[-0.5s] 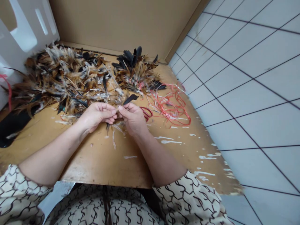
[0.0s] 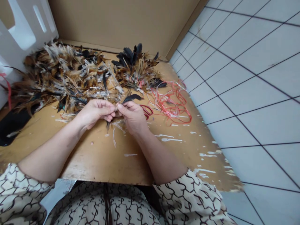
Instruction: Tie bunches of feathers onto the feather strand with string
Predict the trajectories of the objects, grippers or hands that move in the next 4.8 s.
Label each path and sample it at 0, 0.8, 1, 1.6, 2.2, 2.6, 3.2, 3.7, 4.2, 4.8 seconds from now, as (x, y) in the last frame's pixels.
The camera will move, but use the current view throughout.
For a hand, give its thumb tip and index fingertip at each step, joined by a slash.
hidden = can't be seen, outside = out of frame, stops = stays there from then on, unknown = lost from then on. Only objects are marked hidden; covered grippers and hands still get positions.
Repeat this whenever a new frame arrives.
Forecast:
curved black feather bunched with brown feathers: (130, 98) (130, 97) (129, 97) (124, 98) (127, 99) (130, 99) (133, 100) (137, 99) (128, 101) (121, 99)
left hand: (118, 109)/(114, 109) (106, 112)/(107, 115) (112, 106)/(108, 108) (120, 108)/(114, 106) (121, 109)/(116, 108) (122, 111)/(117, 112) (116, 110)/(114, 114) (113, 117)/(107, 119) (117, 109)/(111, 110) (115, 107)/(112, 106)
right hand: (115, 103)/(120, 108) (119, 103)/(125, 108) (116, 104)/(122, 110) (112, 108)/(116, 111) (116, 105)/(121, 109) (116, 106)/(121, 110) (119, 102)/(124, 109) (123, 100)/(128, 108) (114, 107)/(119, 113) (111, 109)/(115, 113)

